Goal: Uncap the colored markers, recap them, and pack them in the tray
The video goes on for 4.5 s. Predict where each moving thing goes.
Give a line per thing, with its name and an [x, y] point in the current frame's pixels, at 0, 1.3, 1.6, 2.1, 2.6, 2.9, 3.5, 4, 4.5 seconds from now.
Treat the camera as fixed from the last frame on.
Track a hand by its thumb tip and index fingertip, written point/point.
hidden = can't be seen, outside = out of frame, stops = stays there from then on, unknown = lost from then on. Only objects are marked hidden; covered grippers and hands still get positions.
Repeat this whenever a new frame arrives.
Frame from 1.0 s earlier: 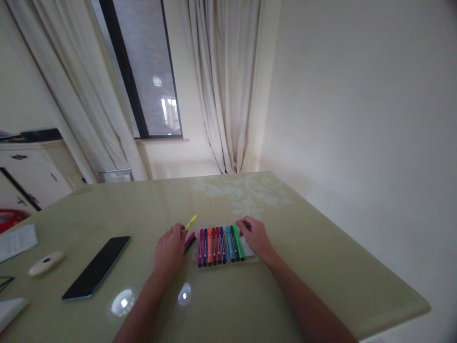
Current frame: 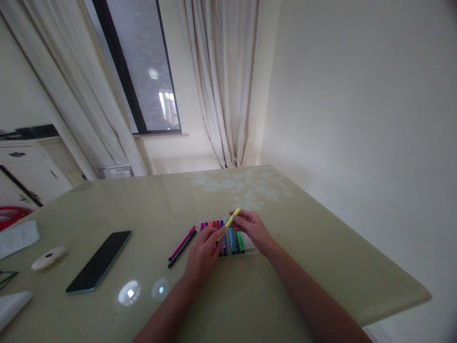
yellow marker: [228, 223] [239, 227] stops
pink marker: [182, 244] [182, 244] [188, 230] [188, 232] [207, 222] [221, 226] [224, 223] [230, 221] [249, 218]
left hand: [221, 239]/[226, 227] [224, 237]/[228, 230] [187, 227]/[184, 233] [191, 229]/[186, 235] [213, 221]/[216, 219] [222, 227]/[224, 223] [223, 230]/[223, 228] [221, 237]/[228, 235] [237, 252]/[244, 235]
right hand: [233, 217]/[229, 214] [241, 222]/[240, 224] [242, 219]/[240, 221] [240, 219]/[239, 222] [227, 224]/[225, 225] [234, 216]/[233, 221] [236, 216]/[235, 214] [234, 217]/[229, 214] [247, 209]/[246, 211]

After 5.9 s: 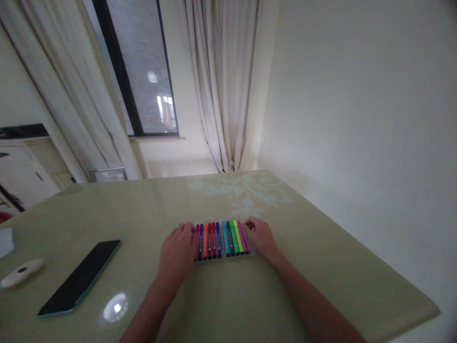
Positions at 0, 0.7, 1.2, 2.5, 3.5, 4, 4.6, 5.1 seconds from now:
black marker: hidden [222, 236] [254, 227] hidden hidden hidden hidden hidden
clear plastic marker case: [223, 240] [223, 240] [223, 240] [217, 232] [222, 235] [221, 234] [228, 235] [271, 218]
left hand: [194, 234]/[196, 237] [223, 241]/[225, 235] [202, 235]/[198, 224] [220, 240]/[217, 225] [222, 243]/[223, 227] [221, 241]/[222, 227] [221, 251]/[219, 226] [218, 246]/[214, 225]
right hand: [243, 225]/[243, 229] [226, 235]/[224, 235] [252, 214]/[250, 222] [230, 231]/[219, 229] [223, 243]/[215, 231] [233, 229]/[230, 216] [233, 227]/[230, 216] [258, 221]/[254, 212]

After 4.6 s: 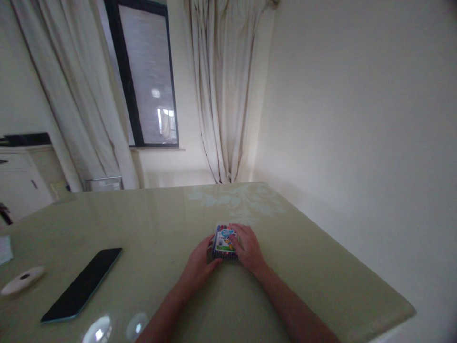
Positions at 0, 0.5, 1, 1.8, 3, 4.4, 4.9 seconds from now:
clear plastic marker case: [226, 242] [266, 227] [271, 228] [271, 228] [271, 228] [213, 244] [213, 245]
left hand: [219, 259]/[218, 235] [216, 254]/[213, 235] [222, 261]/[227, 249] [218, 266]/[226, 257] [219, 264]/[228, 255] [208, 241]/[213, 239] [209, 240]/[217, 241]
right hand: [231, 236]/[228, 225] [254, 231]/[250, 222] [230, 239]/[222, 227] [206, 248]/[208, 256] [211, 239]/[213, 245] [212, 248]/[214, 238] [213, 241]/[215, 242]

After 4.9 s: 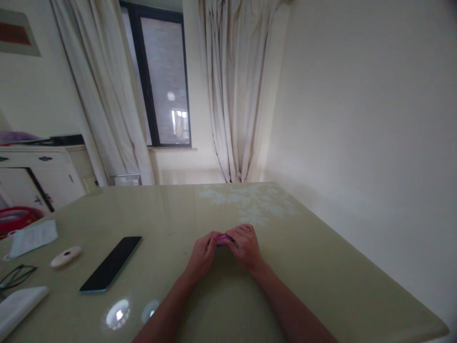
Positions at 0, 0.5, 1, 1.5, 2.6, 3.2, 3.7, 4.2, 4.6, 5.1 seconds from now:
clear plastic marker case: [224, 240] [223, 240] [226, 243] [223, 244] [258, 255] stops
magenta and navy marker pair: hidden hidden hidden [216, 231] [235, 259] [239, 251] [223, 232] [194, 230] [191, 238] [191, 238]
orange marker: hidden hidden hidden [219, 239] hidden hidden [241, 256] stops
brown marker: hidden hidden hidden [220, 242] hidden hidden hidden [245, 259] stops
red marker: hidden hidden hidden [222, 246] hidden hidden hidden [249, 263] stops
left hand: [220, 235]/[227, 237] [207, 225]/[216, 229] [221, 233]/[220, 239] [209, 224]/[214, 226] [242, 277]/[241, 246] [241, 275]/[233, 240] [214, 243]/[220, 227] [197, 236]/[193, 233] [243, 281]/[235, 243] [242, 279]/[234, 244]
right hand: [223, 237]/[225, 238] [233, 233]/[231, 225] [238, 225]/[239, 236] [243, 221]/[240, 223] [235, 234]/[230, 237] [236, 224]/[242, 236] [238, 220]/[233, 226] [240, 230]/[241, 234] [235, 235]/[235, 241] [231, 232]/[236, 239]

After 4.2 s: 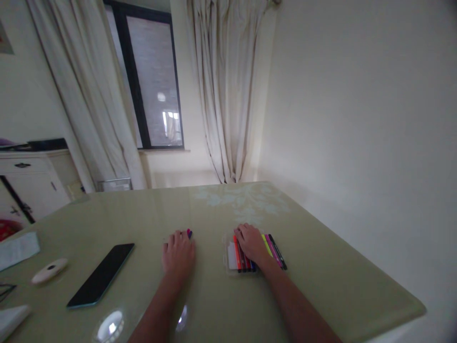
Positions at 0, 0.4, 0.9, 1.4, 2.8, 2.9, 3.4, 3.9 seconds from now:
orange marker: [237, 252] [237, 252] [237, 252] [238, 251] [198, 233] [195, 233] [192, 237] [192, 237]
brown marker: [241, 256] [241, 256] [241, 256] [242, 254] [207, 243] [206, 245] [209, 241] [204, 230]
left hand: [192, 240]/[188, 236] [241, 281]/[231, 244] [239, 280]/[230, 245] [238, 279]/[230, 246] [189, 246]/[195, 236] [187, 247]/[192, 236] [194, 250]/[193, 236] [200, 244]/[204, 224]
right hand: [236, 230]/[237, 234] [231, 236]/[231, 242] [227, 233]/[232, 239] [236, 224]/[236, 233] [245, 220]/[243, 230] [241, 226]/[242, 235] [239, 231]/[241, 236] [240, 231]/[241, 236]

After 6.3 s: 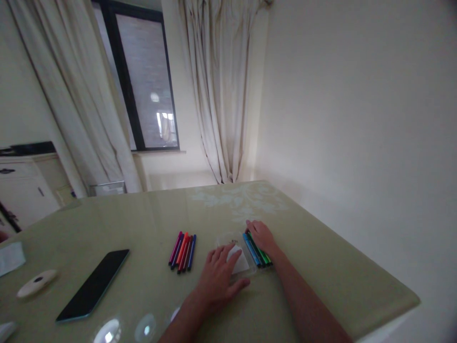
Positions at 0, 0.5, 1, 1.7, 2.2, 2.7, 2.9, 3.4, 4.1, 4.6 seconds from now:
right hand: [247, 220]/[246, 233] [245, 229]/[243, 236] [242, 232]/[243, 236] [240, 236]/[242, 235] [244, 230]/[245, 232] [255, 218]/[250, 223] [256, 222]/[255, 232] [253, 223]/[254, 231] [252, 221]/[254, 233] [243, 233]/[245, 233]

